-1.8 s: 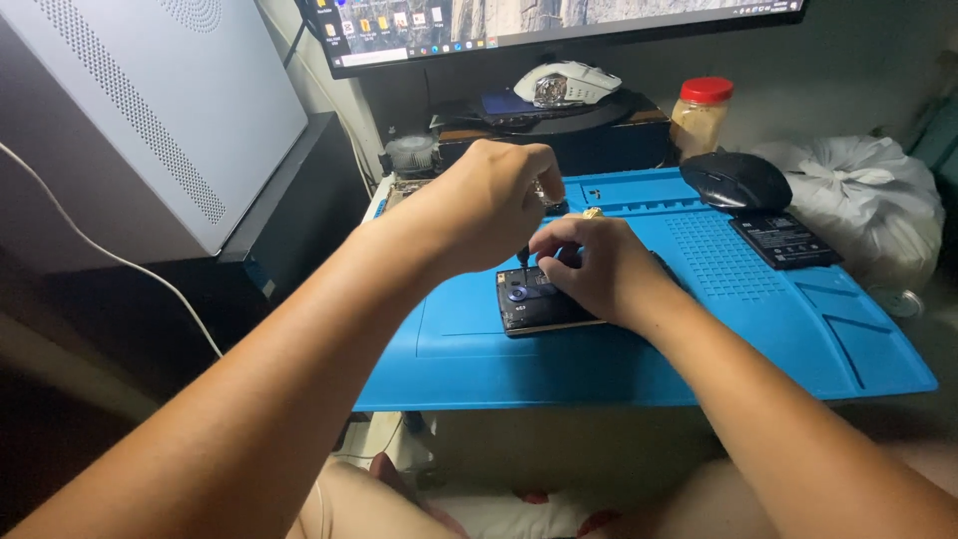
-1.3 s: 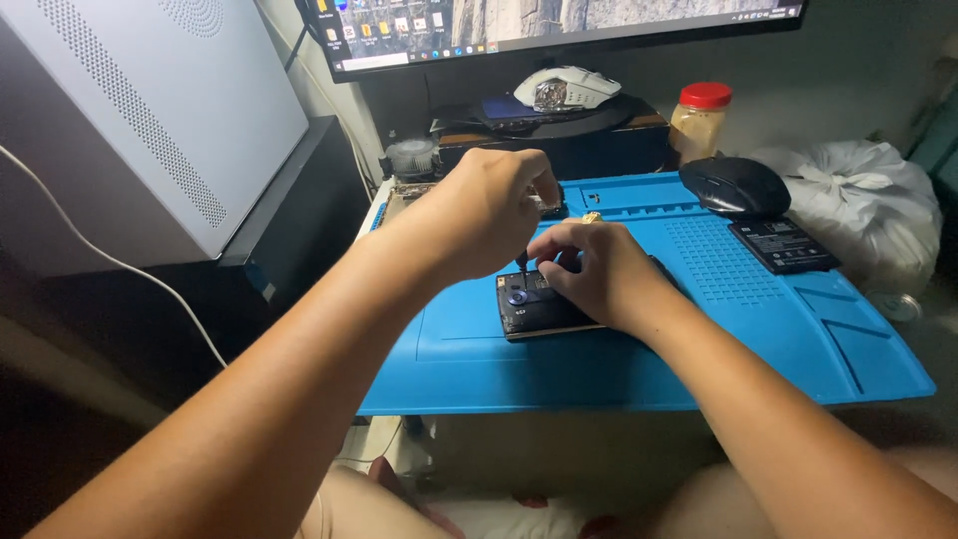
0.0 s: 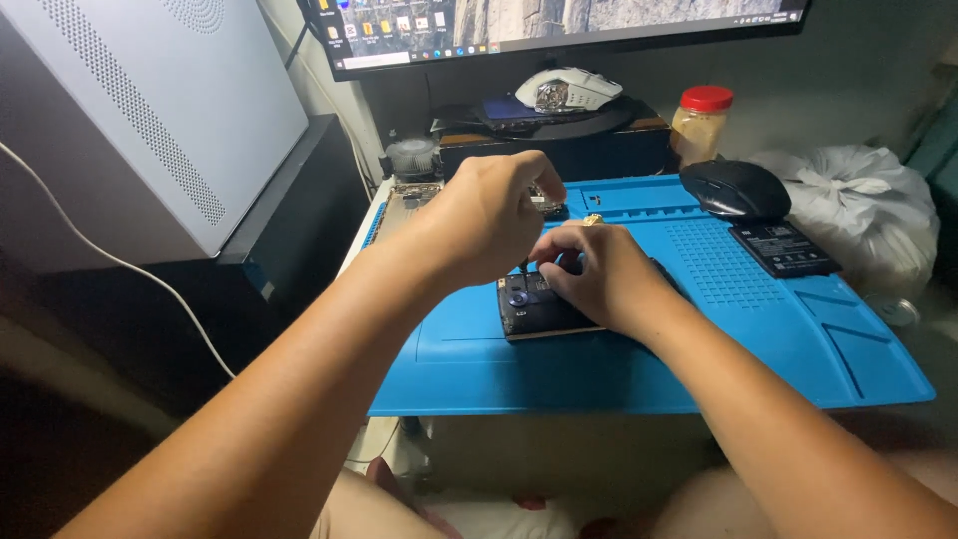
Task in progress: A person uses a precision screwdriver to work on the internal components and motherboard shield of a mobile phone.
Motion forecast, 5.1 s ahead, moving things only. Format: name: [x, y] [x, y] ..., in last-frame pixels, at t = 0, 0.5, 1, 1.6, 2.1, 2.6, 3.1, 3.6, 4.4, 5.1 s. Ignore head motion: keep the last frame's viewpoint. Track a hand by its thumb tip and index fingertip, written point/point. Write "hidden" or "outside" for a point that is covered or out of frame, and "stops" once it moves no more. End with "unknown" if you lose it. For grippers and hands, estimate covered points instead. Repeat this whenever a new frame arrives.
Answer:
black precision screwdriver: [522, 262] [524, 262] [524, 262] [522, 256] [497, 251] [387, 246] [385, 252] [384, 248] [448, 260] [455, 249]
left hand: [522, 201]/[552, 194] [512, 202]/[544, 195] [525, 200]/[549, 190] [514, 195]/[552, 191] [485, 218]/[515, 199] [354, 221]/[375, 211] [350, 226]/[373, 214] [347, 221]/[365, 209] [406, 235]/[422, 222] [416, 215]/[434, 205]
right hand: [545, 265]/[533, 267] [547, 264]/[532, 265] [550, 266]/[533, 264] [549, 268]/[535, 266] [549, 268]/[532, 266] [549, 249]/[528, 252] [545, 247]/[525, 246] [532, 252]/[522, 243] [519, 272]/[514, 263] [520, 276]/[518, 267]

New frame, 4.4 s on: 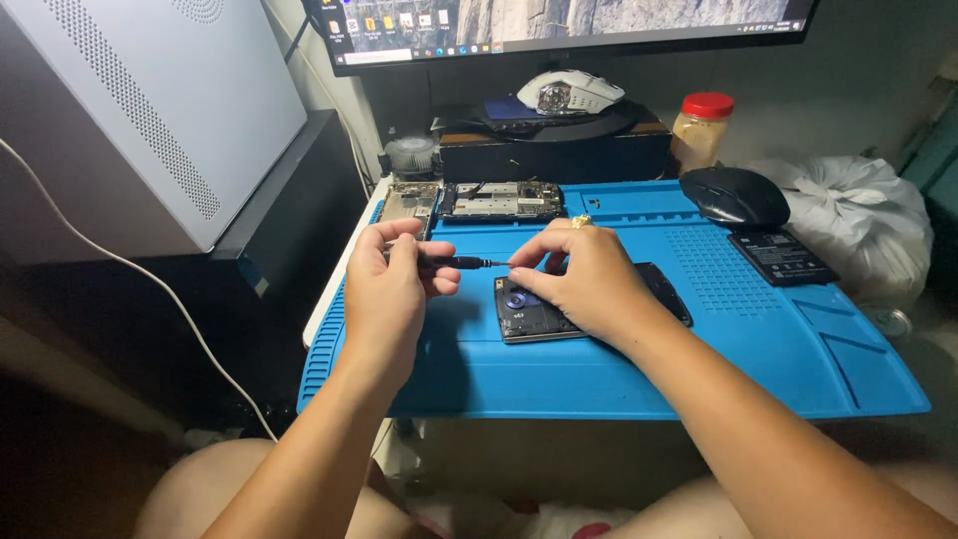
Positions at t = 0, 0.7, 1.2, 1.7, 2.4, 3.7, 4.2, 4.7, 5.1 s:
black precision screwdriver: [446, 262] [453, 251] [489, 226] [528, 236] [548, 239] [554, 251] [553, 251] [552, 248] [538, 245]
left hand: [404, 235]/[420, 223] [415, 216]/[434, 206] [467, 172]/[483, 160] [512, 174]/[532, 168] [560, 174]/[573, 180] [573, 193]/[590, 192] [571, 189]/[590, 191] [565, 184]/[587, 187] [527, 195]/[555, 190]
right hand: [517, 276]/[513, 267] [518, 279]/[517, 271] [575, 272]/[570, 262] stops

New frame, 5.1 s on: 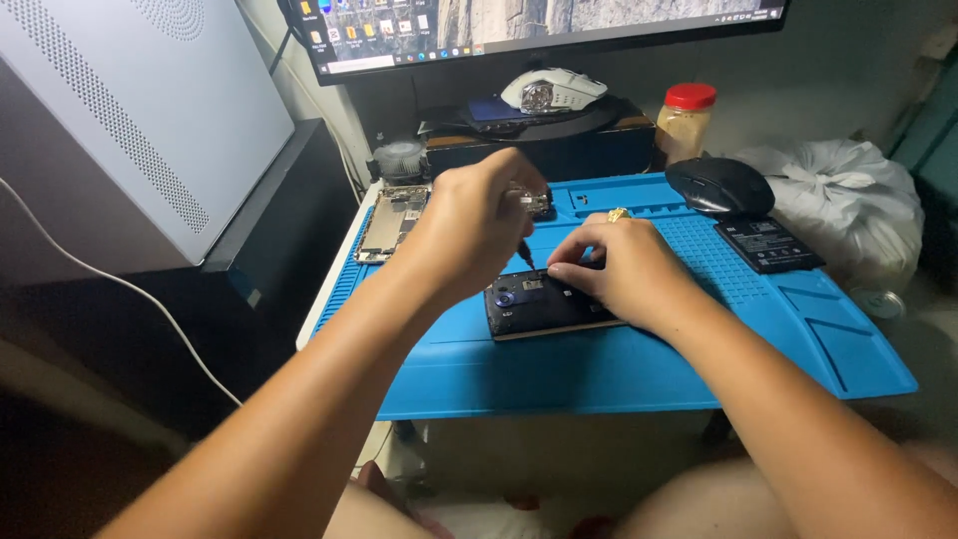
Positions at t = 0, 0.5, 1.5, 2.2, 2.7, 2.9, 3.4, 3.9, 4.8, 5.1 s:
black precision screwdriver: [521, 244] [374, 243] [369, 258] [487, 249] [490, 252] [490, 253] [487, 254] [483, 251] [518, 253] [528, 263]
left hand: [507, 195]/[535, 189] [328, 223]/[357, 210] [328, 236]/[347, 224] [442, 225]/[462, 211] [446, 228]/[465, 212] [445, 228]/[461, 213] [441, 229]/[458, 216] [437, 217]/[457, 207] [502, 183]/[526, 174] [518, 193]/[540, 185]

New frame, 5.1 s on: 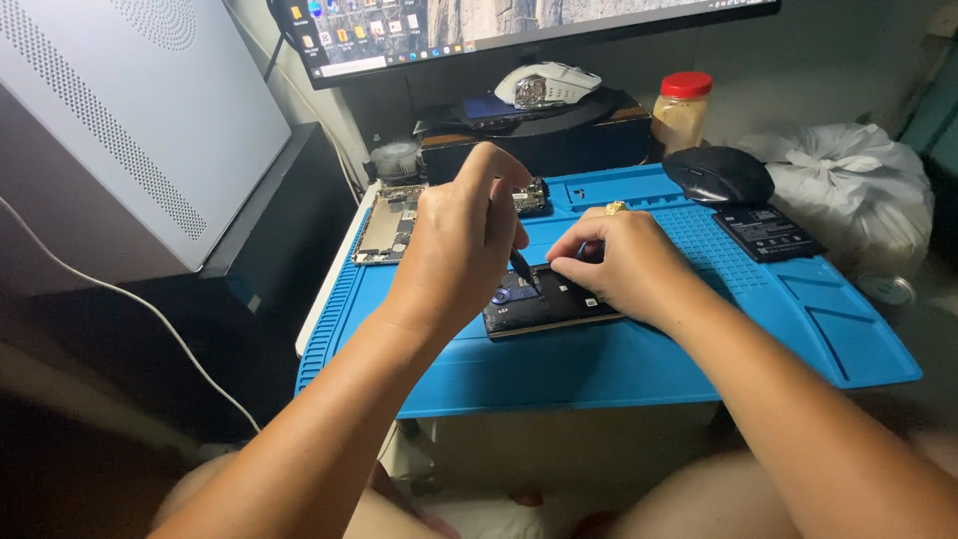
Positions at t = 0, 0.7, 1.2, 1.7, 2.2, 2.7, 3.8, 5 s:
black precision screwdriver: [516, 259] [540, 260] [538, 273] [537, 273] [533, 270] [525, 269] [385, 247] [482, 257]
left hand: [504, 189]/[526, 180] [550, 201]/[576, 204] [559, 215]/[582, 209] [550, 212]/[579, 207] [537, 208]/[573, 203] [512, 215]/[550, 201] [348, 222]/[370, 209] [446, 231]/[464, 215]
right hand: [559, 264]/[553, 259] [555, 269]/[557, 263] [553, 260]/[562, 269] [550, 264]/[560, 268] [552, 263]/[561, 267] [553, 265]/[552, 265] [551, 261]/[546, 258] [602, 243]/[560, 238]

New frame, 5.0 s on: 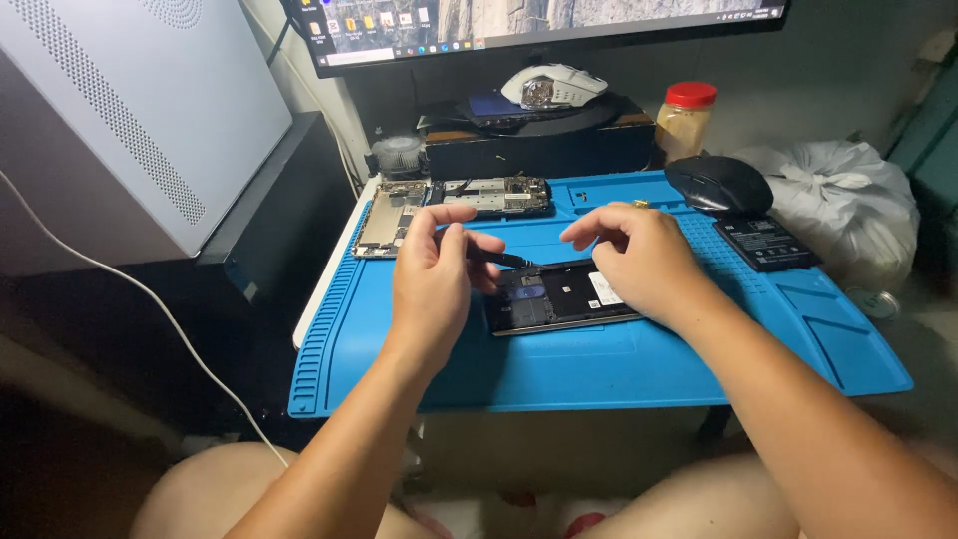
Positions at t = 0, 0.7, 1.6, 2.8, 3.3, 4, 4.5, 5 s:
right hand: [608, 247]/[566, 240] [582, 257]/[556, 251] [556, 269]/[558, 260] [554, 270]/[556, 257] [552, 272]/[556, 259] [552, 276]/[555, 261] stops

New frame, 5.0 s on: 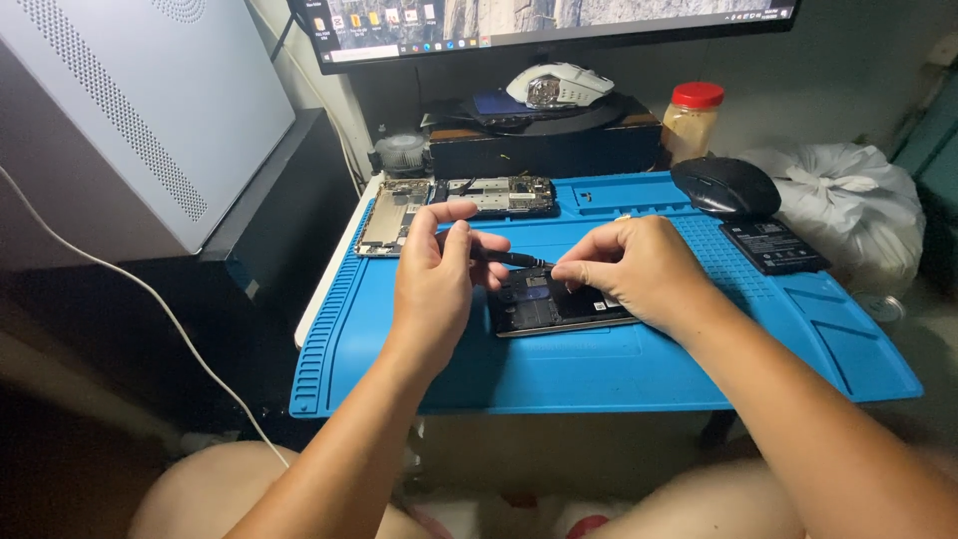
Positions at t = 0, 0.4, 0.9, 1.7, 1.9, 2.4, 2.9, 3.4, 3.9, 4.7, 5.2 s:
black precision screwdriver: [498, 256] [496, 254] [499, 258] [501, 260] [500, 260] [480, 253] [515, 257] [540, 272] [554, 277] [557, 291] [555, 288]
left hand: [458, 224]/[473, 209] [452, 223]/[466, 209] [456, 225]/[471, 209] [457, 225]/[471, 210] [459, 225]/[474, 211] [428, 215]/[444, 202] [505, 176]/[521, 164] [543, 187]/[561, 177] [573, 201]/[589, 194] [575, 226]/[611, 217] [558, 220]/[596, 214]

